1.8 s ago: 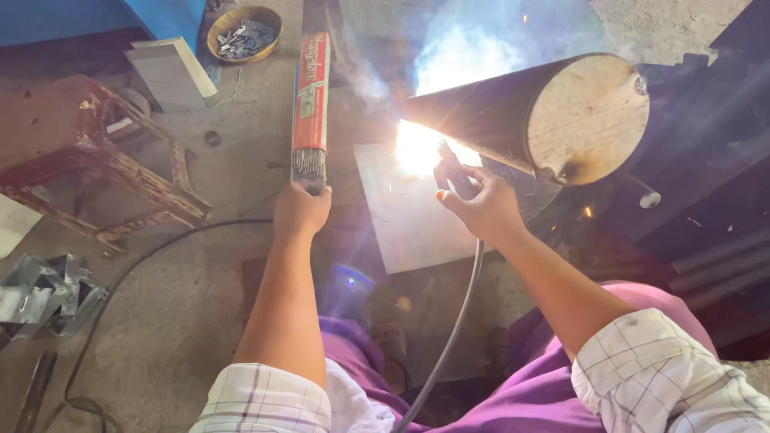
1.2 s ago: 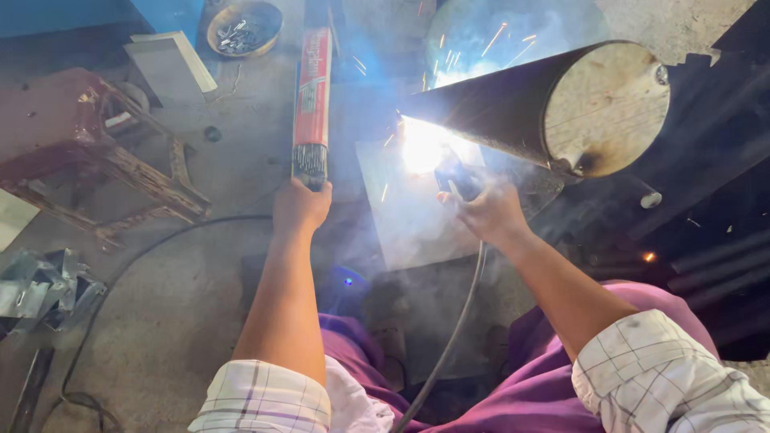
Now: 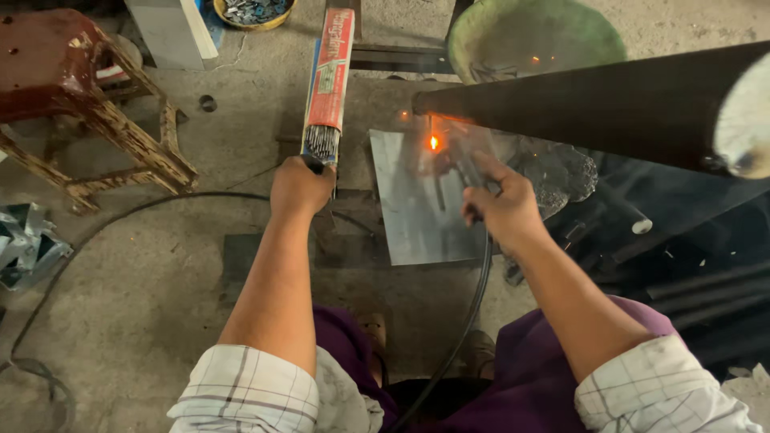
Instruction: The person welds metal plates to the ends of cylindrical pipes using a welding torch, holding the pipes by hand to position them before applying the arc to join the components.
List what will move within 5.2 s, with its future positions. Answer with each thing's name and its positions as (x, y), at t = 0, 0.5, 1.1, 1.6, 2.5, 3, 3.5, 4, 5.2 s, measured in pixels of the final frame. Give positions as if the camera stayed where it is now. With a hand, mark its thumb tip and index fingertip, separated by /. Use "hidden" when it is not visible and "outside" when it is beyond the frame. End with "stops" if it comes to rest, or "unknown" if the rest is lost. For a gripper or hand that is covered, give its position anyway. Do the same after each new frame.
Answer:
welding electrode holder: (469, 171) (437, 185) (444, 190) (446, 195) (439, 190) (437, 189) (438, 187) (439, 179) (569, 176)
left hand: (332, 167)/(320, 172) (336, 167)/(318, 169) (332, 166)/(322, 175) (333, 173)/(325, 179) (342, 198)/(324, 191) (343, 198)/(323, 191) (341, 198)/(326, 196) (336, 198)/(324, 194) (330, 229)/(328, 219)
right hand: (469, 193)/(469, 158) (440, 206)/(438, 172) (435, 203)/(438, 176) (440, 197)/(439, 184) (435, 198)/(435, 177) (436, 202)/(435, 175) (440, 201)/(440, 174) (443, 202)/(444, 176) (572, 196)/(559, 174)

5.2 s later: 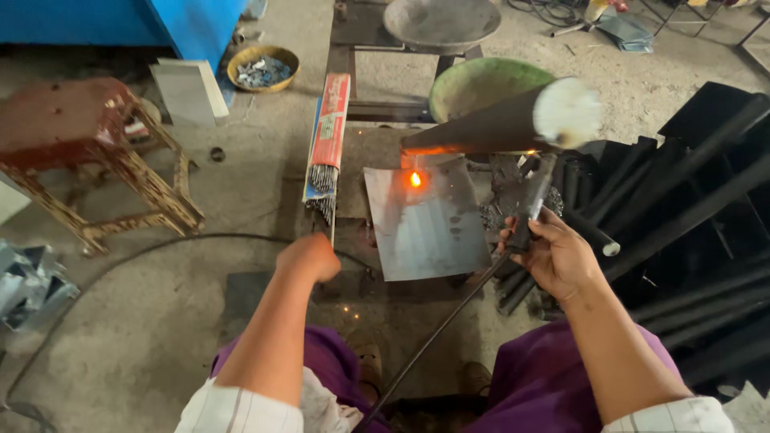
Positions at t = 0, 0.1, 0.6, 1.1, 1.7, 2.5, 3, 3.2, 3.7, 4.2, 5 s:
welding electrode holder: (529, 207) (539, 209) (617, 222) (591, 191) (597, 203) (518, 236) (518, 235) (555, 218) (659, 217) (760, 225) (551, 245)
dark capped metal pipe: (499, 127) (499, 127) (499, 127) (499, 127) (499, 127) (499, 127) (499, 127) (499, 127) (522, 100) (394, 33) (245, 224)
square steel plate: (427, 221) (427, 221) (427, 221) (427, 221) (427, 221) (427, 221) (427, 221) (427, 221) (427, 221) (507, 140) (381, 107)
welding electrode rod: (333, 223) (333, 220) (326, 211) (334, 227) (357, 245) (381, 280) (385, 288) (478, 208) (581, 136) outside (478, 193)
left hand: (324, 263)/(323, 256) (325, 277)/(324, 270) (331, 261)/(320, 252) (326, 279)/(307, 275) (329, 243)/(334, 232) (489, 229)/(489, 219) (497, 235)/(497, 220) (470, 192)/(453, 168) (494, 136)/(516, 87) outside (246, 206)/(236, 199)
right hand: (533, 223)/(521, 206) (550, 220)/(530, 211) (614, 212)/(600, 215) (579, 221)/(607, 192) (570, 224)/(581, 204) (512, 260)/(527, 223) (510, 261)/(518, 227) (540, 247)/(549, 221) (653, 211)/(647, 215) (727, 239)/(744, 216) (517, 277)/(573, 217)

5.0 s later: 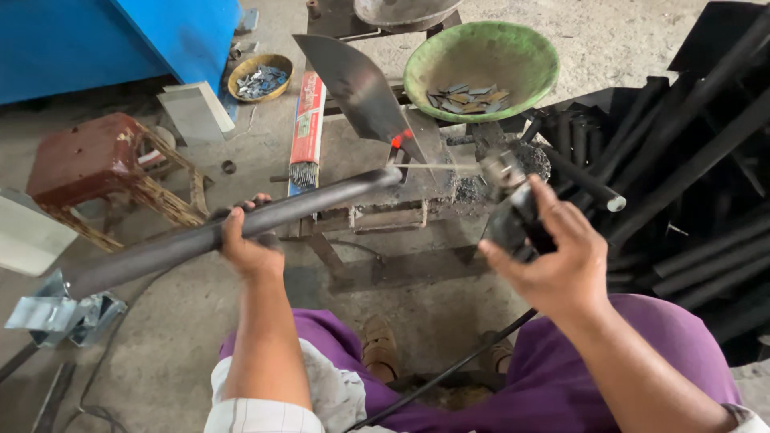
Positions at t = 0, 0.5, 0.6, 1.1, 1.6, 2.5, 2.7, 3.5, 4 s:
welding electrode holder: (520, 207) (514, 230) (506, 235) (485, 229) (479, 225) (476, 227) (482, 233) (475, 231) (468, 226)
dark capped metal pipe: (235, 229) (236, 213) (228, 207) (218, 214) (224, 215) (225, 219) (227, 215) stops
square steel plate: (361, 94) (327, 93) (327, 86) (341, 111) (337, 119) (336, 126) (340, 129) (352, 111) (347, 120)
welding electrode rod: (439, 166) (437, 174) (435, 178) (427, 181) (418, 182) (420, 176) (403, 173) (421, 181) (414, 182)
left hand: (237, 212)/(228, 207) (274, 199)/(266, 191) (274, 197)/(265, 187) (277, 199)/(269, 186) (280, 202)/(272, 192) (281, 203)/(272, 188) (279, 202)/(271, 190) (283, 200)/(277, 188) (281, 201)/(270, 188)
right hand: (491, 244)/(537, 175) (477, 269)/(528, 197) (470, 273)/(519, 199) (453, 267)/(497, 196) (450, 267)/(491, 195) (446, 266)/(488, 192) (448, 271)/(491, 194) (446, 268)/(488, 196) (440, 268)/(484, 194)

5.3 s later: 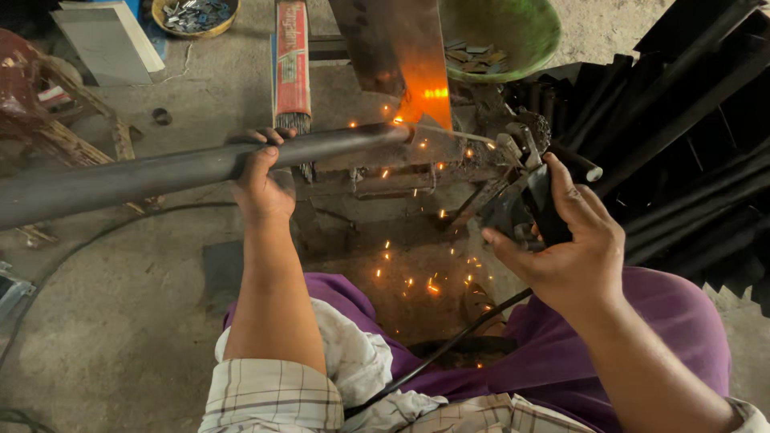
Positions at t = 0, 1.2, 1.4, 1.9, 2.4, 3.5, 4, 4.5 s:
welding electrode holder: (538, 192) (551, 188) (534, 192) (521, 191) (518, 193) (515, 200) stops
dark capped metal pipe: (211, 167) (213, 165) (214, 163) (211, 160) (211, 160) (219, 137) (227, 94) (243, 67)
square steel plate: (395, 51) (402, 62) (407, 62) (424, 69) (415, 66) (400, 51) (395, 44) (390, 29)
welding electrode rod: (455, 133) (475, 123) (453, 134) (451, 137) (456, 141) (457, 143) (465, 147) (468, 149)
left hand: (271, 156)/(259, 141) (277, 154)/(263, 140) (282, 153)/(267, 137) (294, 149)/(276, 136) (296, 147)/(279, 134) (307, 118)/(296, 117) (302, 84)/(302, 92) (324, 62)/(316, 70)
right hand: (490, 236)/(552, 152) (504, 232)/(567, 154) (493, 234)/(550, 156) (485, 232)/(538, 155) (485, 234)/(537, 159) (486, 238)/(533, 165) (487, 240)/(535, 173) (482, 237)/(530, 171)

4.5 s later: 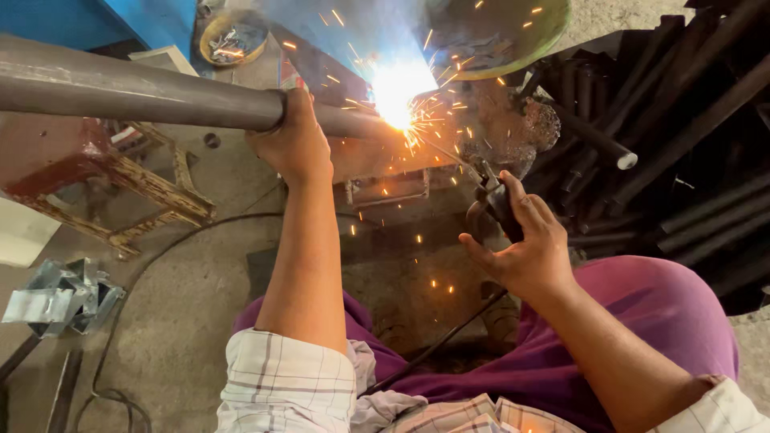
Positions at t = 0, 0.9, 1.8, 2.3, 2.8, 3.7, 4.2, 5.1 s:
welding electrode holder: (496, 202) (495, 202) (493, 203) (486, 210) (483, 211) (488, 209) (564, 168) (559, 125)
dark capped metal pipe: (223, 105) (231, 74) (292, 56) (293, 49) (293, 47) (294, 52) (285, 66) (441, 265)
square steel plate: (355, 42) (341, 44) (339, 30) (349, 34) (348, 32) (355, 42) (358, 30) (507, 125)
welding electrode rod: (443, 152) (444, 149) (437, 148) (439, 154) (440, 155) (450, 163) (484, 102) (459, 103)
left hand: (295, 86)/(291, 94) (302, 68)/(296, 74) (329, 48)/(310, 52) (323, 36)/(302, 36) (323, 32)/(303, 37) (322, 36)/(300, 38) (345, 73)/(328, 73) (446, 290)/(460, 252)
right hand: (466, 238)/(507, 168) (463, 234)/(505, 169) (460, 233)/(498, 177) (452, 241)/(488, 189) (450, 241)/(484, 191) (456, 234)/(486, 195) (518, 201)/(585, 145) (522, 183)/(583, 93)

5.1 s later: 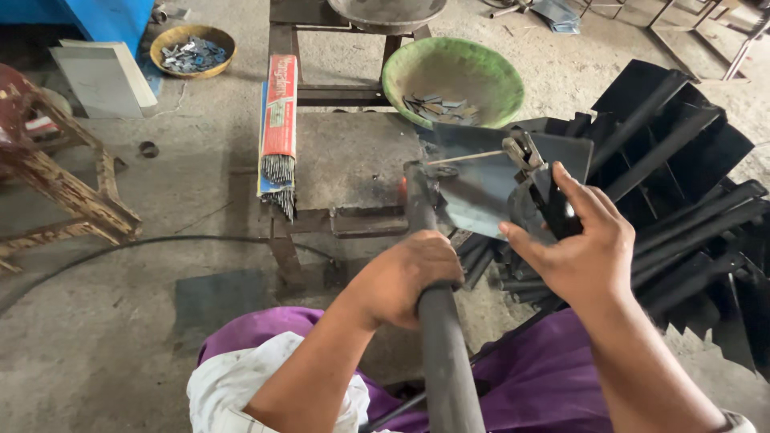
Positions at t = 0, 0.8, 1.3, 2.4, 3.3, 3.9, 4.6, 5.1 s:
welding electrode holder: (541, 186) (548, 179) (502, 188) (489, 181) (502, 181) (515, 181) stops
dark capped metal pipe: (438, 295) (450, 314) (454, 305) (455, 310) (451, 309) (451, 310) (446, 309) (445, 306)
square steel plate: (505, 180) (508, 179) (524, 173) (507, 177) (514, 170) (518, 174) (511, 177) (505, 177)
welding electrode rod: (463, 158) (491, 154) (448, 158) (433, 160) (446, 157) (462, 154) stops
right hand: (508, 229)/(561, 166) (517, 213)/(548, 164) (479, 227)/(514, 162) (473, 221)/(502, 160) (478, 219)/(512, 161) (487, 217)/(528, 160) (495, 216)/(537, 164) (493, 214)/(531, 167)

